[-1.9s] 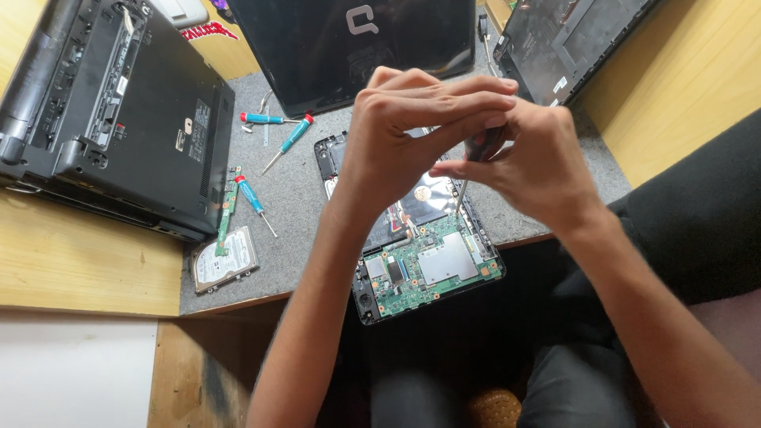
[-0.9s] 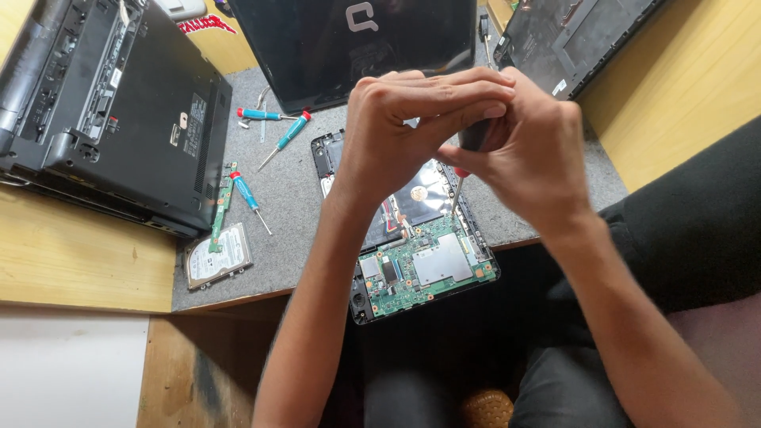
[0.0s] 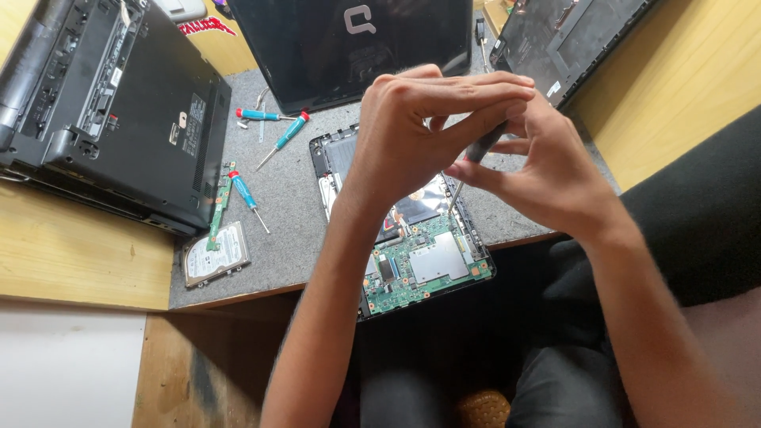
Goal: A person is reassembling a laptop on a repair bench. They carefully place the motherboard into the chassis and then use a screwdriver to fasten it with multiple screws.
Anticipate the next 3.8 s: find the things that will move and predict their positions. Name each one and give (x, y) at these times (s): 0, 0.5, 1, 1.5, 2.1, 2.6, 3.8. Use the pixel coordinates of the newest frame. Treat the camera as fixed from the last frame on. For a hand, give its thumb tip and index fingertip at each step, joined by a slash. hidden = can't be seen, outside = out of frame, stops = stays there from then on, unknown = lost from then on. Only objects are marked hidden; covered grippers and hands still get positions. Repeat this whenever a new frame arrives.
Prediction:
large red and black screwdriver: (473, 156) (495, 168) (526, 174) (672, 226) (643, 221) (614, 223) (608, 214)
left hand: (511, 103)/(525, 100) (535, 117)/(557, 118) (557, 145)/(578, 129) (421, 96)/(421, 99) (426, 126)/(424, 131) (487, 198)/(498, 187) (489, 198)/(487, 194)
right hand: (451, 169)/(463, 109) (470, 173)/(532, 195) (502, 162)/(496, 160) (650, 207)/(678, 203) (600, 201)/(634, 199) (577, 208)/(618, 191) (572, 199)/(610, 185)

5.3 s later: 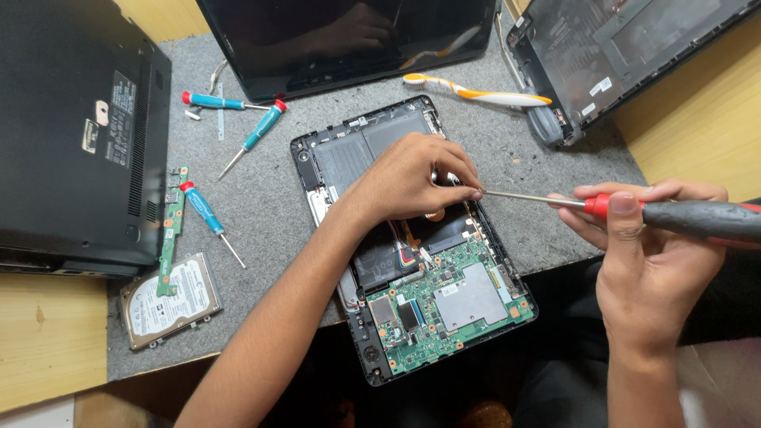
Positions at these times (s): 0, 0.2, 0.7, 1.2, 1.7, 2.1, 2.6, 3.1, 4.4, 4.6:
large red and black screwdriver: (642, 212) (651, 210) (643, 210) (638, 189) (648, 184) (642, 185) (640, 185) (637, 186) (643, 189) (634, 215)
tiny screw: (483, 191) (483, 190) (483, 191) (478, 184) (483, 180) (480, 182) (479, 181) (479, 182) (481, 182) (473, 218)
left hand: (482, 197)/(480, 193) (483, 199)/(481, 194) (484, 198)/(482, 193) (478, 190)/(477, 187) (480, 190)/(480, 186) (482, 191)/(479, 185) (481, 188)/(479, 185) (480, 188)/(478, 185) (478, 196)/(484, 182) (449, 174)/(484, 169)
right hand: (624, 190)/(658, 198) (636, 189)/(664, 196) (624, 190)/(660, 193) (589, 188)/(623, 171) (633, 169)/(632, 172) (619, 171)/(618, 175) (617, 171)/(618, 176) (615, 169)/(616, 174) (630, 170)/(639, 176) (634, 206)/(652, 196)

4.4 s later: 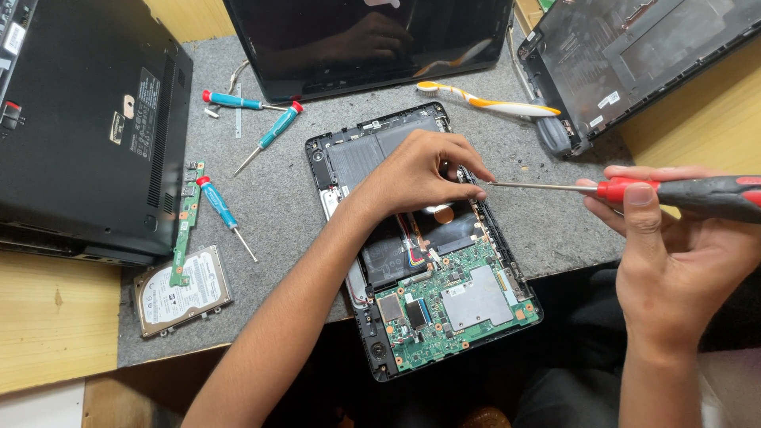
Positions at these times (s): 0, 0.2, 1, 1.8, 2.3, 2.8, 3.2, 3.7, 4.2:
large red and black screwdriver: (648, 193) (639, 217) (579, 235) (554, 225) (446, 196) (456, 199) (474, 192) (455, 188) (476, 202)
tiny screw: (491, 183) (481, 218) (443, 255) (440, 256) hidden hidden hidden hidden hidden
left hand: (487, 197)/(492, 184) (458, 176)/(493, 171) (462, 171)/(491, 172) (475, 165)/(497, 170) (444, 133)/(483, 130) (497, 149)/(521, 143) (518, 157)/(540, 159) (499, 125)/(515, 131) (536, 154)/(546, 165)
right hand: (636, 173)/(644, 180) (639, 209)/(656, 200) (546, 228)/(547, 231) (511, 236)/(523, 223) (429, 223)/(436, 170) (431, 231)/(455, 184) (438, 183)/(463, 106) (429, 211)/(460, 179) (439, 220)/(481, 228)

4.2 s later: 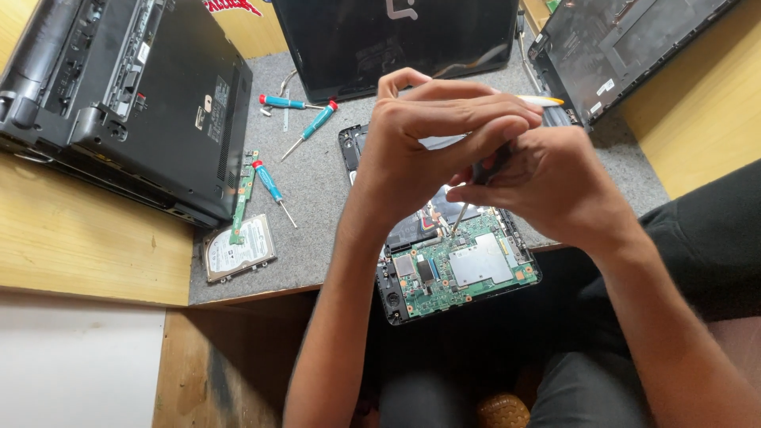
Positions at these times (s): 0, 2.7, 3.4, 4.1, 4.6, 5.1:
large red and black screwdriver: (480, 176) (470, 175) (481, 193) (475, 197) (489, 184) (636, 151)
left hand: (519, 126)/(530, 137) outside (508, 131)/(518, 112) (522, 131)/(519, 128) (527, 137)/(561, 81) (360, 176)/(372, 163)
right hand: (454, 198)/(491, 205) (425, 184)/(447, 184) (460, 199)/(482, 208) (440, 206)/(456, 206) (466, 187)/(490, 169) (618, 137)/(629, 142)

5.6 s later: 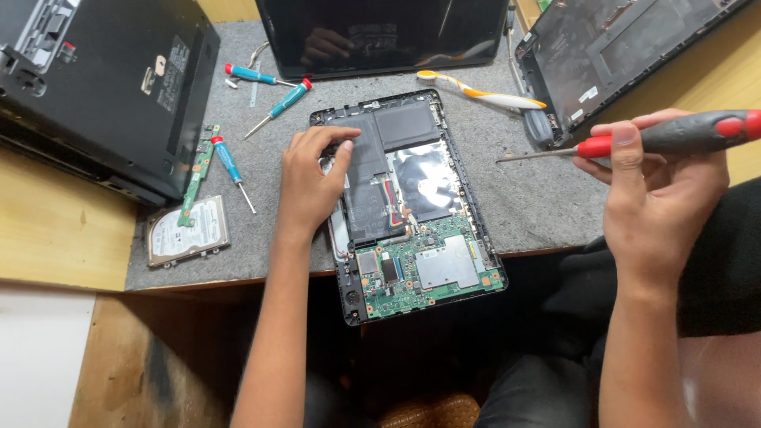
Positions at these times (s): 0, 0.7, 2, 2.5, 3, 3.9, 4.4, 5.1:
large red and black screwdriver: (630, 143) (494, 151) (499, 159) (500, 159) (501, 160) (531, 196) (482, 203) (466, 209)
tiny screw: (497, 160) (379, 175) (384, 173) (385, 174) (388, 170) (382, 233) (369, 238) (369, 243)
left hand: (348, 145)/(359, 138) (381, 185)/(377, 181) (384, 182)/(381, 177) (384, 182)/(381, 178) (382, 178)/(382, 171) (353, 155)/(367, 144) (353, 154)/(367, 147) (358, 158)/(372, 153)
right hand: (621, 123)/(635, 128) (490, 138)/(497, 141) (513, 149)/(510, 145) (510, 152)/(507, 145) (503, 153)/(503, 148) (549, 173)/(551, 172) (464, 195)/(469, 197) (449, 205)/(459, 198)

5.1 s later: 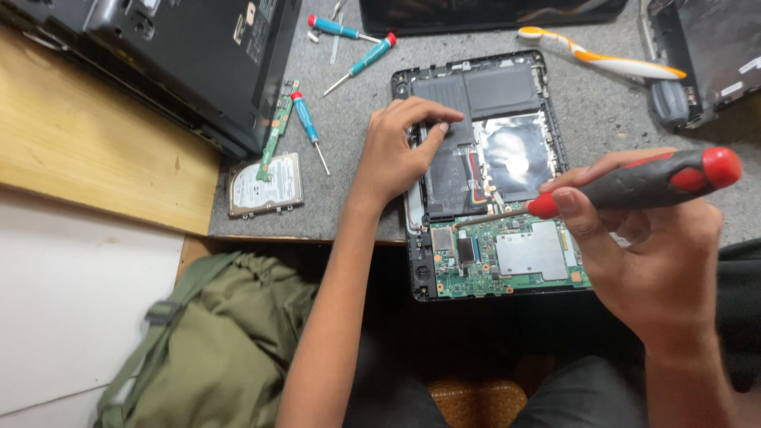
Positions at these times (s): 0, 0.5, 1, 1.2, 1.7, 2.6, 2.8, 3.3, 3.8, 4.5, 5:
large red and black screwdriver: (583, 199) (484, 153) (505, 185) (538, 174) (508, 179) (480, 158) (480, 161) (468, 153) (470, 174) (508, 188) (502, 199)
left hand: (444, 128)/(461, 123) (435, 106)/(450, 95) (503, 132)/(565, 121) (548, 133)/(578, 122) (526, 131)/(553, 135) (531, 107)/(553, 105) (539, 122)/(555, 111) (505, 107)/(531, 103) (523, 101)/(537, 102) (558, 148)/(574, 134) (557, 139)/(566, 137)
right hand: (561, 192)/(574, 185) (459, 175)/(485, 150) (485, 202)/(494, 202) (469, 174)/(488, 134) (471, 212)/(465, 170) (481, 189)/(469, 141) (487, 158)/(499, 150) (465, 185)/(480, 197) (463, 195)/(456, 187) (462, 184)/(486, 183) (480, 231)/(456, 133)

